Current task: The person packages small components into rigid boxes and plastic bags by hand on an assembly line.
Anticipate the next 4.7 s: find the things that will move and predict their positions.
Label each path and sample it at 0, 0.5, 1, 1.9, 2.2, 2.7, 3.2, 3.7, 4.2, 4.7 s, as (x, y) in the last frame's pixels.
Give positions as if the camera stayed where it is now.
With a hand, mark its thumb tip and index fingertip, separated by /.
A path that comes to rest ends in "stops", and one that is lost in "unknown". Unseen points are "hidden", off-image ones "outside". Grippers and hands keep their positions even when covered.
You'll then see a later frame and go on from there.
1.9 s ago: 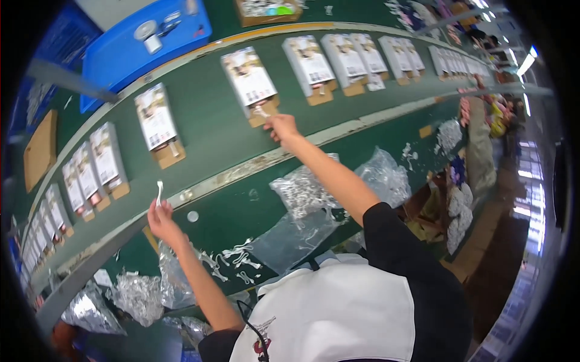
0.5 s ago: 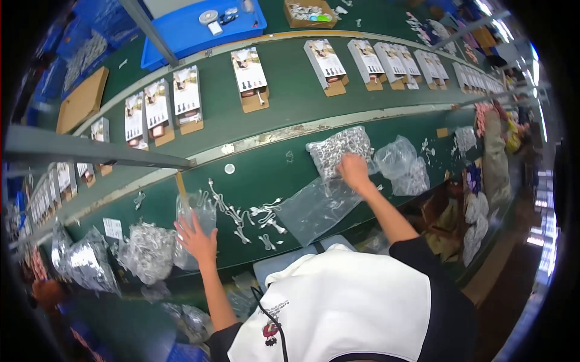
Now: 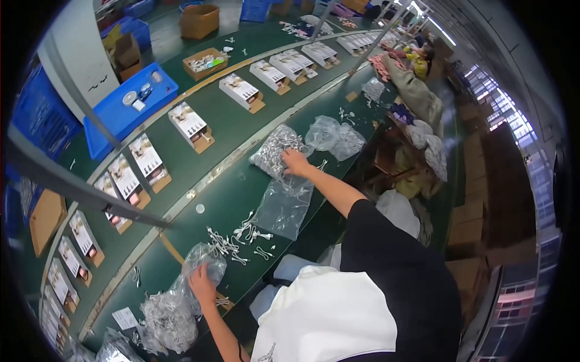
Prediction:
clear bag full of white cables: (277, 151) (283, 151) (260, 164) (158, 261) (157, 264) (157, 271) (142, 298) stops
coiled white cable: hidden hidden hidden hidden hidden hidden (180, 244) (192, 136) hidden hidden
coiled white cable: hidden hidden hidden hidden hidden hidden (153, 273) (162, 167) hidden hidden
left hand: (208, 278)/(207, 263) (255, 176)/(254, 156) (236, 183)/(232, 177) (157, 281)/(153, 269) (166, 278)/(164, 274) (158, 287)/(158, 283) (157, 273)/(154, 270) (174, 165)/(165, 166) (162, 281)/(156, 280) (166, 292)/(161, 287)
right hand: (287, 167)/(285, 155) (293, 159)/(292, 154) (275, 165)/(277, 163) (174, 271)/(171, 263) (178, 267)/(174, 261) (174, 268)/(170, 265) (188, 245)/(188, 239) (199, 145)/(198, 139) (167, 274)/(159, 266) (172, 267)/(169, 263)

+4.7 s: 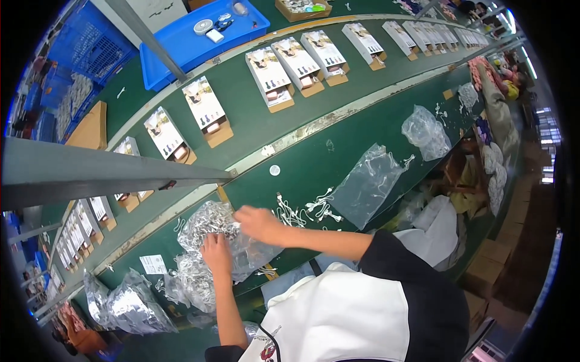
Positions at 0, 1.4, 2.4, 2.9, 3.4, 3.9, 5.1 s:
coiled white cable: (234, 218) (217, 126) (217, 126) (217, 126) (217, 126) hidden hidden
coiled white cable: hidden (178, 164) (204, 140) (218, 127) (218, 127) hidden hidden
coiled white cable: hidden hidden (176, 237) (161, 164) hidden hidden hidden
coiled white cable: hidden hidden (164, 270) (151, 182) (126, 204) stops
coiled white cable: hidden hidden hidden hidden hidden (157, 263) (115, 218)
coiled white cable: hidden hidden hidden hidden hidden (158, 275) (104, 235)
left hand: (226, 243)/(222, 238) (175, 178)/(173, 166) (191, 264)/(190, 263) (155, 186)/(159, 187) (188, 269)/(188, 265) (178, 273)/(177, 272) (174, 285)/(175, 281)
right hand: (244, 224)/(242, 220) (221, 236)/(218, 230) (184, 251)/(182, 247) (166, 172)/(162, 169) (194, 260)/(192, 256) (159, 262)/(155, 257) (190, 270)/(183, 264)

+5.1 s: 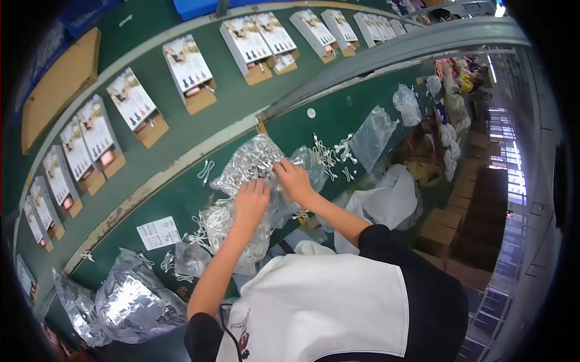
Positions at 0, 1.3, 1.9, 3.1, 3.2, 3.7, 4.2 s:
coiled white cable: (275, 166) (129, 149) (137, 154) (129, 135) (135, 139) (135, 139) hidden
loose white cable: hidden (223, 202) (186, 208) (128, 240) stops
coiled white cable: (206, 171) (206, 171) (206, 171) (162, 196) (157, 208) (157, 241) (156, 233)
left hand: (264, 195)/(265, 188) (204, 220)/(202, 216) (159, 243)/(160, 236) (134, 223)/(138, 218) (130, 235)/(135, 226) (129, 267)/(132, 257) (114, 272)/(115, 265)
right hand: (280, 176)/(277, 166) (139, 164)/(138, 157) (144, 168)/(140, 163) (135, 150)/(129, 144) (142, 161)/(134, 154) (162, 201)/(161, 197) (116, 279)/(112, 274)

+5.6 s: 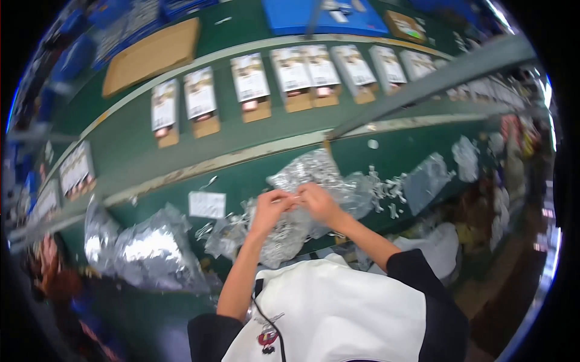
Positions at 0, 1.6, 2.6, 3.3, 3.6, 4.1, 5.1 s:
loose white cable: (209, 183) (205, 179) (247, 222) (328, 272) (349, 281) (400, 256) (438, 229)
coiled white cable: (295, 195) (354, 93) hidden hidden hidden hidden hidden
left hand: (291, 200)/(292, 199) (198, 198)/(200, 181) (248, 226)/(244, 228) (305, 261)/(302, 259) (325, 269)/(323, 268) (370, 250)/(369, 247) (415, 229)/(414, 228)
right hand: (297, 205)/(300, 199) (351, 96)/(350, 92) (383, 178)/(380, 177) (328, 269)/(326, 265) (340, 271)/(346, 267) (392, 255)/(387, 240) (437, 204)/(435, 202)

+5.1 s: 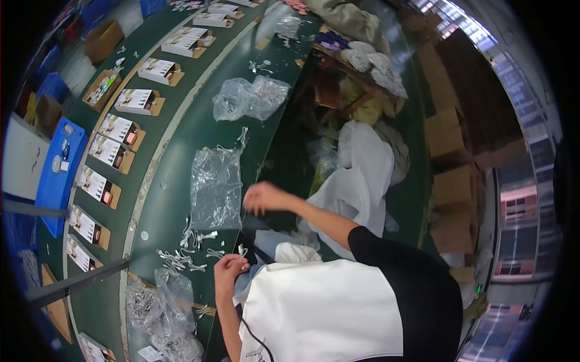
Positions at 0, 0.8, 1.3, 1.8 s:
loose white cable: (242, 252) (201, 228) (192, 217) (196, 232)
left hand: (240, 259)/(240, 257) (205, 233)/(205, 232) (196, 226)/(194, 225) (200, 237)/(200, 235)
right hand: (254, 203)/(253, 202) (262, 129)/(265, 128) (201, 211)/(200, 211) (205, 233)/(204, 229)

